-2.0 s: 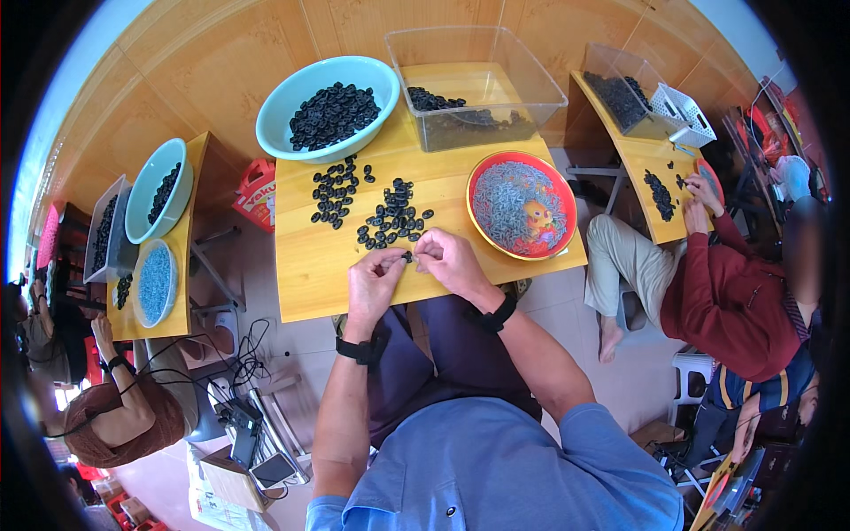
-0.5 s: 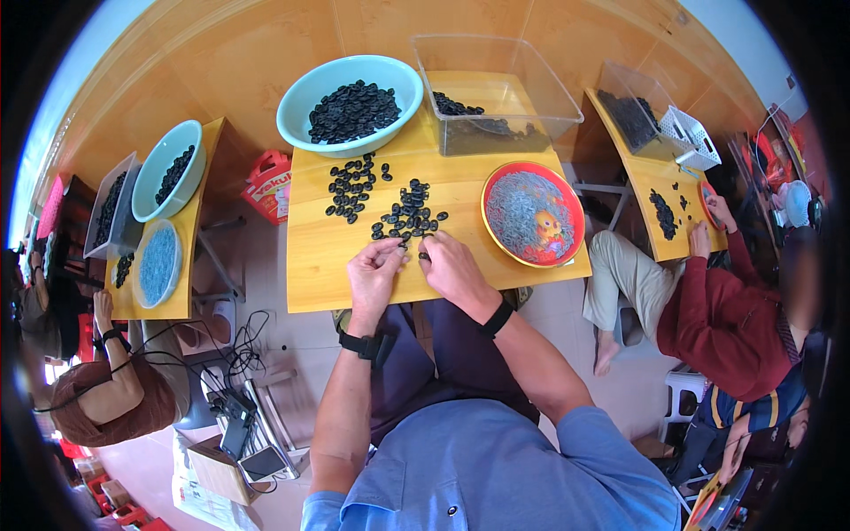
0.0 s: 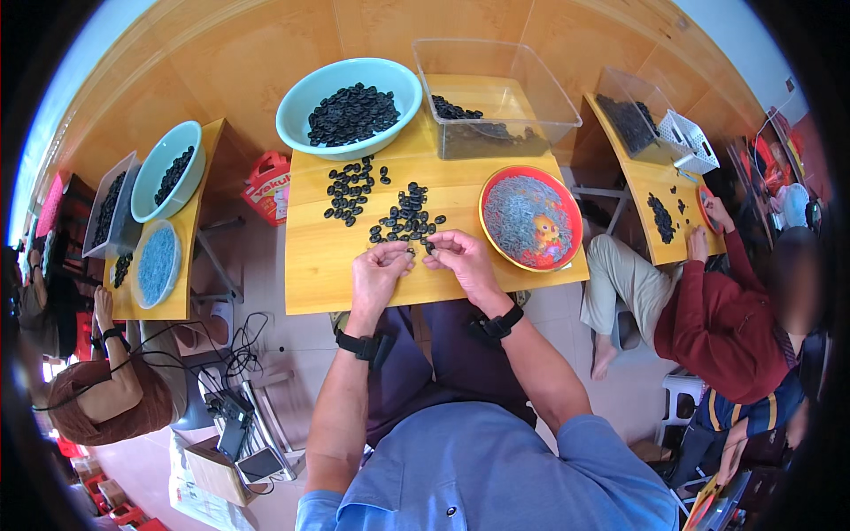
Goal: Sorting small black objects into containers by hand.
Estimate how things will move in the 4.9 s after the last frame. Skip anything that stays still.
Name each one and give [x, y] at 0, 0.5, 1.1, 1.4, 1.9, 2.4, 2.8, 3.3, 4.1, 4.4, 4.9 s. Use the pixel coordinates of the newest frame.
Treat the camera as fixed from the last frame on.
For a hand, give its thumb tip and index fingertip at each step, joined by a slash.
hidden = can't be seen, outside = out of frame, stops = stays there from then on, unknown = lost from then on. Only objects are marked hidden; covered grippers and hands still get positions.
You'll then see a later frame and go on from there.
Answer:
black oval plastic shell: [409, 250] [412, 250] [414, 252] [413, 253] [414, 253] [419, 261] [423, 269] [423, 275] [424, 265] [420, 271] hidden
black oval plastic shell: [429, 246] [426, 247] [421, 249] [420, 249] [420, 249] [420, 259] [424, 267] [425, 273] [425, 264] [421, 270] hidden
left hand: [407, 253]/[407, 246] [411, 254]/[410, 249] [413, 255]/[413, 251] [414, 255]/[413, 251] [414, 254]/[412, 251] [420, 267]/[417, 254] [429, 278]/[423, 261] [431, 281]/[423, 269] [430, 270]/[421, 261] [426, 276]/[419, 264] [383, 240]/[377, 238]
right hand: [437, 251]/[430, 239] [432, 251]/[426, 241] [427, 253]/[424, 244] [429, 255]/[423, 245] [429, 255]/[423, 246] [428, 255]/[425, 246] [430, 262]/[426, 252] [426, 269]/[427, 258] [430, 260]/[428, 253] [429, 266]/[426, 256] [441, 175]/[433, 166]

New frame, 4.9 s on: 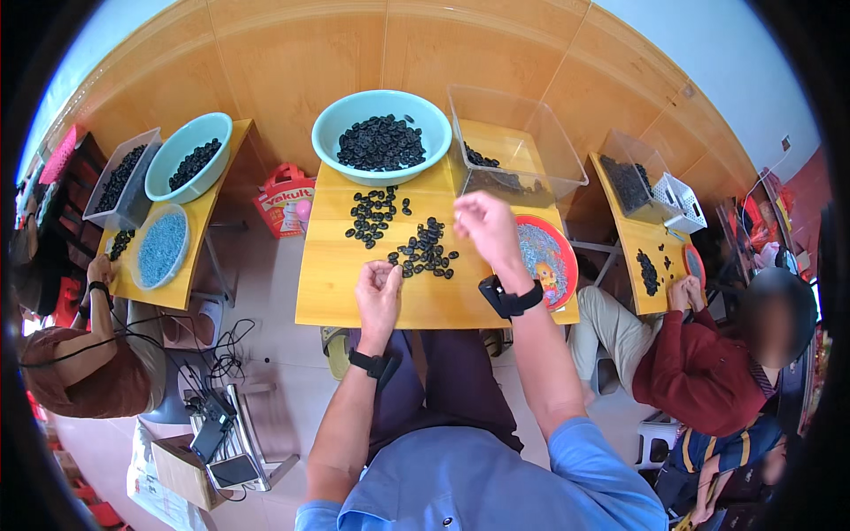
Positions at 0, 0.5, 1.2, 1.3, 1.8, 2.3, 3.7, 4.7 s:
black oval plastic shell: hidden hidden [423, 257] [422, 258] [410, 278] [406, 281] [416, 282] [419, 286]
left hand: [396, 269]/[391, 266] [391, 267]/[398, 278] [417, 280]/[414, 279] [415, 280]/[413, 278] [405, 281]/[408, 279] [400, 288]/[401, 278] [411, 286]/[412, 277] [414, 292]/[415, 284]
right hand: [461, 217]/[455, 207] [447, 257]/[439, 245] [431, 259]/[432, 256] [430, 258]/[431, 256] [421, 279]/[420, 274] [484, 270]/[483, 267] [439, 287]/[440, 286] [429, 291]/[430, 285]

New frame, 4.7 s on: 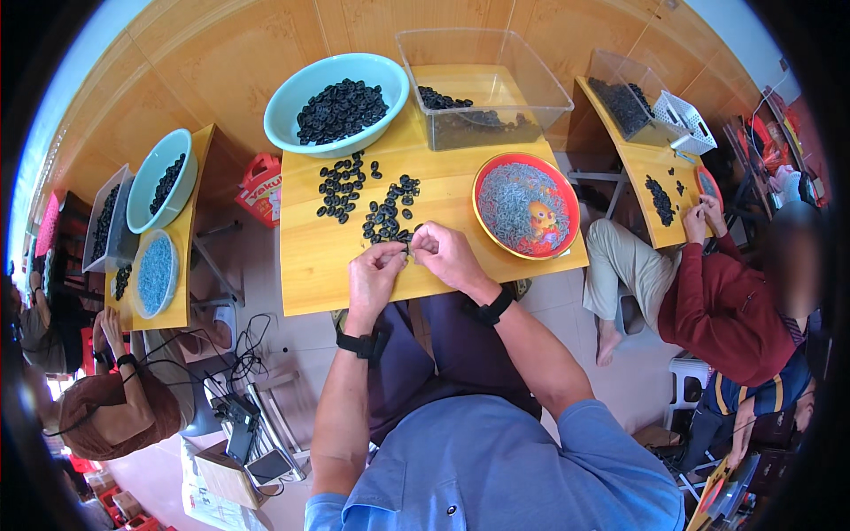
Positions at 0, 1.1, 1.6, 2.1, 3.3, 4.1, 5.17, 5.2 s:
black oval plastic shell: hidden hidden [438, 234] [440, 237] [411, 246] stops
left hand: [401, 256]/[401, 247] [402, 250]/[402, 243] [388, 242]/[386, 235] [395, 245]/[394, 238] [396, 248]/[397, 240] [400, 249]/[401, 242] stops
right hand: [416, 252]/[416, 246] [416, 247]/[416, 246] [448, 231]/[445, 228] [444, 238]/[446, 236] [417, 251]/[412, 241] [418, 246]/[409, 238] stops

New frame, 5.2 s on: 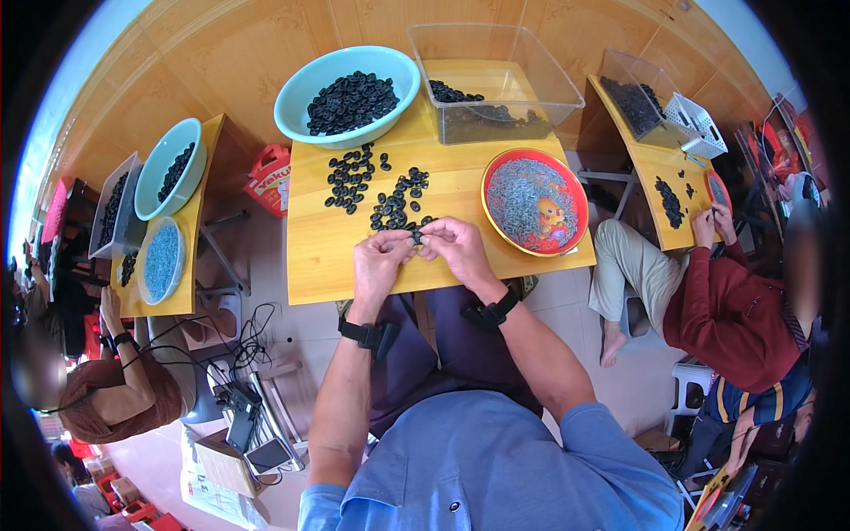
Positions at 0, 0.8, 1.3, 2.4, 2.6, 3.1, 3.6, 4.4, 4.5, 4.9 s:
black oval plastic shell: hidden hidden hidden hidden hidden hidden [379, 202] [393, 228] [396, 230] [396, 238]
left hand: [410, 240]/[409, 235] [425, 258]/[419, 240] [423, 254]/[414, 243] [384, 235]/[378, 222] [382, 236]/[376, 222] [376, 235]/[369, 221] [373, 236]/[366, 222] [395, 238]/[391, 226] [398, 241]/[392, 228] [394, 241]/[392, 236]
right hand: [427, 237]/[422, 233] [426, 243]/[427, 238] [423, 245]/[425, 241] [427, 219]/[425, 208] [420, 225]/[421, 216] [409, 216]/[403, 208] [386, 200]/[385, 201] [403, 225]/[399, 224] [404, 224]/[402, 222] [497, 212]/[495, 213]

